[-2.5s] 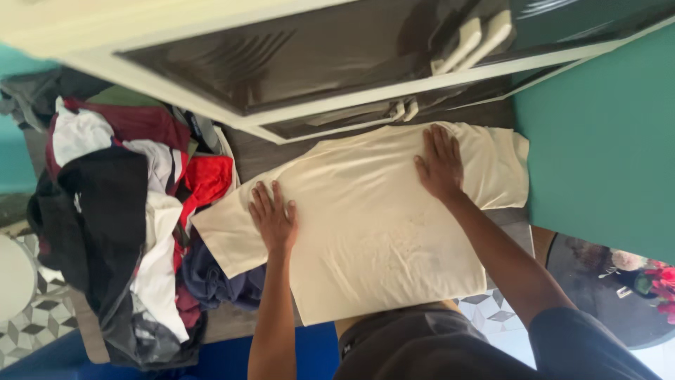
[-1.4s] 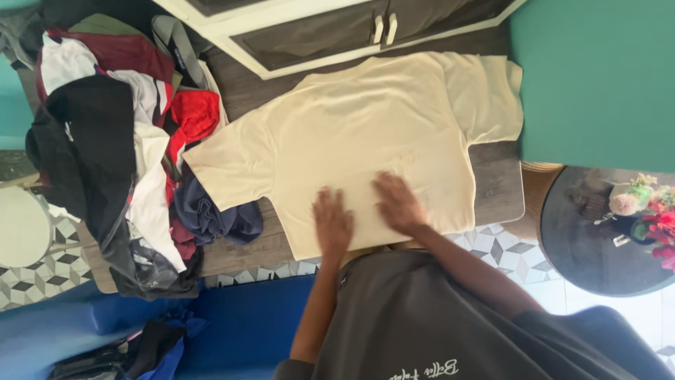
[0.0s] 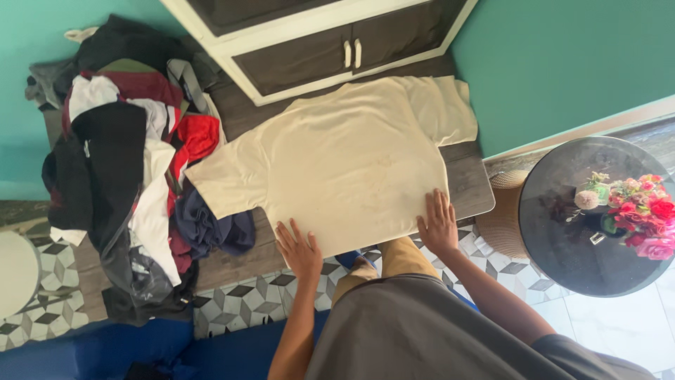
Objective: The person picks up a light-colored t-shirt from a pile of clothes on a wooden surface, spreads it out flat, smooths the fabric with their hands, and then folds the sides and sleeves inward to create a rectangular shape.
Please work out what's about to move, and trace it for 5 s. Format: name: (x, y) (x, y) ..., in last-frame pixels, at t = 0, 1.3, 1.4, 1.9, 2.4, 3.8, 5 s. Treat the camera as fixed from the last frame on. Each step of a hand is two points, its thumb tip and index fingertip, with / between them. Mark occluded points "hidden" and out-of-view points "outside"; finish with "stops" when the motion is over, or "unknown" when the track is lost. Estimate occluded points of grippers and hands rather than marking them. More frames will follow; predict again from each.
left hand: (311, 232)/(292, 218) (432, 159)/(420, 141) (429, 164)/(420, 147) (402, 122)/(389, 121) (415, 107)/(408, 106) (430, 135)/(429, 113) (374, 118)/(358, 99)
right hand: (419, 217)/(430, 193) (458, 110)/(459, 117) (451, 106)/(452, 112) (416, 129)/(415, 123) (423, 130)/(422, 125) (435, 138)/(432, 132) (440, 140)/(434, 132)

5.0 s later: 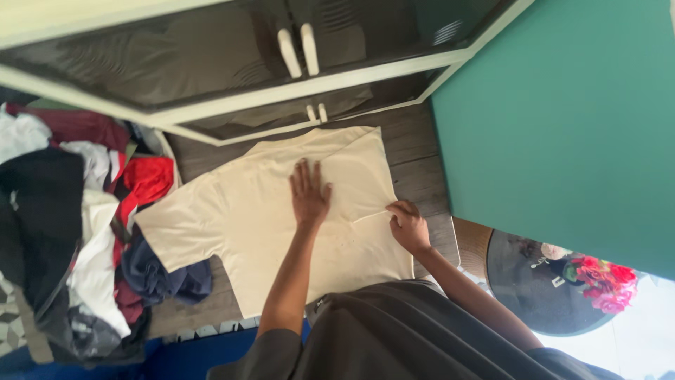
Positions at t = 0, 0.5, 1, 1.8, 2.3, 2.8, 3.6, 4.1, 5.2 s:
cream t-shirt: (311, 216) (313, 209) (313, 209) (313, 209) (315, 207) (300, 209) (309, 208) (306, 208) (295, 210)
left hand: (330, 184)/(315, 162) (301, 255)/(281, 240) (278, 278)/(255, 265) (237, 270)/(213, 262) (198, 239)/(202, 242) (179, 221)/(174, 213) (232, 238)/(234, 231) (232, 241)/(233, 234) (221, 210)/(210, 189)
right hand: (395, 217)/(389, 208) (369, 242)/(368, 219) (382, 256)/(378, 233) (320, 261)/(314, 243) (292, 255)/(290, 240) (288, 256)/(286, 240) (276, 222)/(282, 221) (254, 195)/(258, 195) (235, 226)/(237, 200)

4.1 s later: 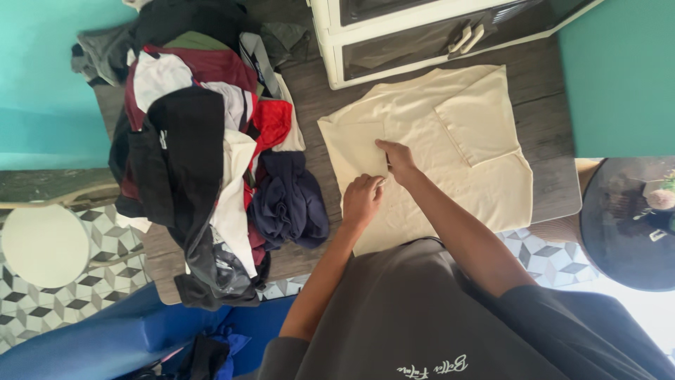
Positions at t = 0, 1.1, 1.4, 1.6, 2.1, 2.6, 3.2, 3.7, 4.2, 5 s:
left hand: (380, 187)/(382, 180) (354, 157)/(344, 135) (354, 159)/(345, 136) (355, 158)/(346, 135) (357, 154)/(348, 131) (395, 230)/(389, 206) (406, 232)/(394, 210) (377, 246)/(358, 231) (429, 208)/(419, 192) (532, 195)/(530, 193)
right hand: (380, 143)/(377, 145) (373, 173)/(376, 145) (373, 158)/(376, 130) (392, 150)/(398, 121) (454, 198)/(470, 176) (403, 221)/(405, 198) (461, 221)/(471, 196) (491, 229)/(495, 206) (513, 188)/(515, 175) (506, 111)/(507, 115)

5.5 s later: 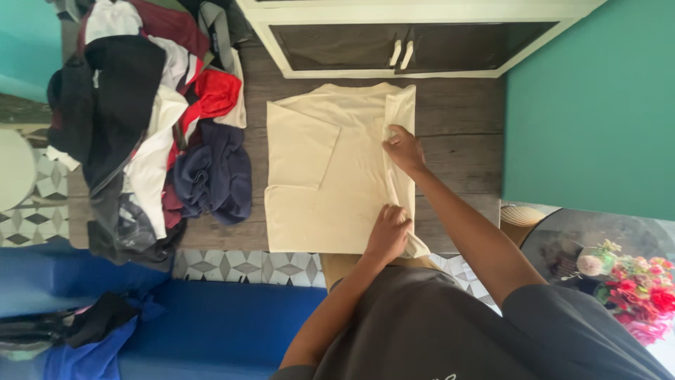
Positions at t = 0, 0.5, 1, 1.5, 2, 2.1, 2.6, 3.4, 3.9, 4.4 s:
cream t-shirt: (340, 171) (336, 173) (332, 181) (331, 183) (331, 178) (330, 179) (330, 183) (339, 183) (343, 173) (336, 166)
left hand: (405, 232)/(410, 222) (399, 242)/(389, 235) (390, 248)/(382, 242) (381, 252)/(377, 248) (372, 249)/(375, 251) (372, 249)/(375, 251) (379, 253)/(364, 239) (383, 231)/(372, 224) (388, 222)/(383, 225) (392, 214)/(378, 192)
right hand: (383, 144)/(390, 128) (424, 253)/(420, 243) (374, 276)/(379, 265) (380, 281)/(391, 270) (374, 272)/(382, 268) (373, 273)/(378, 270) (359, 302)/(366, 303) (404, 220)/(408, 216) (396, 107)/(396, 96) (382, 124)/(384, 101)

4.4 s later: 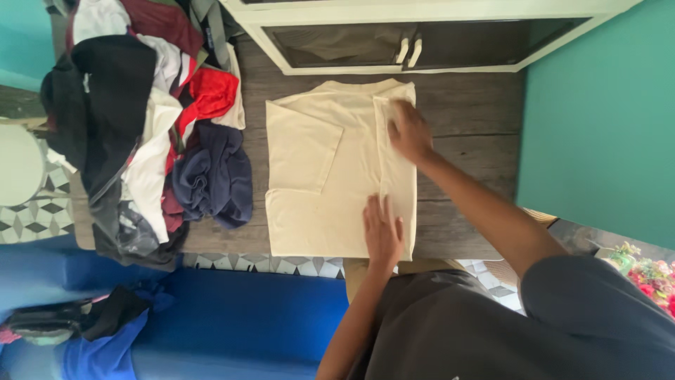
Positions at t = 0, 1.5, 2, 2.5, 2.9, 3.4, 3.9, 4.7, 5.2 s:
cream t-shirt: (341, 171) (354, 186) (354, 186) (354, 186) (354, 186) (359, 193) (365, 186) (349, 179) (357, 172)
left hand: (399, 220)/(384, 197) (408, 245)/(398, 218) (393, 271)/(396, 244) (384, 274)/(395, 251) (356, 266)/(364, 244) (301, 239)/(281, 224) (308, 229)/(300, 227) (304, 235)/(303, 222) (327, 230)/(333, 212)
right hand: (389, 124)/(392, 100) (389, 212)/(395, 185) (393, 178)/(406, 151) (411, 265)/(422, 243) (416, 266)/(426, 245) (424, 251)/(426, 241) (395, 223)/(395, 218) (290, 144)/(300, 127) (343, 124)/(351, 116)

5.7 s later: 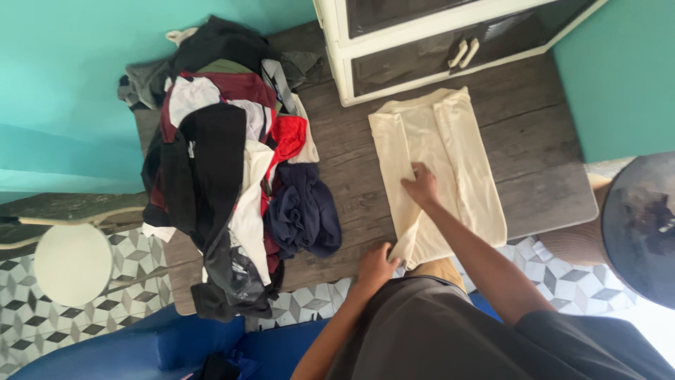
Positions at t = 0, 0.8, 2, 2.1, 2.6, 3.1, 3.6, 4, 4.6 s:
left hand: (398, 259)/(389, 244) (446, 275)/(439, 270) (416, 258)/(411, 259) (413, 259)/(409, 259) (412, 264)/(404, 258) (418, 276)/(415, 268) (393, 262)/(392, 262) (410, 266)/(394, 252) (421, 284)/(406, 268)
right hand: (402, 179)/(412, 163) (429, 245)/(430, 237) (433, 263)/(434, 260) (445, 261)/(441, 261) (435, 264)/(431, 265) (427, 271)/(421, 270) (427, 269)/(423, 267) (463, 264)/(461, 258) (475, 258)/(472, 248)

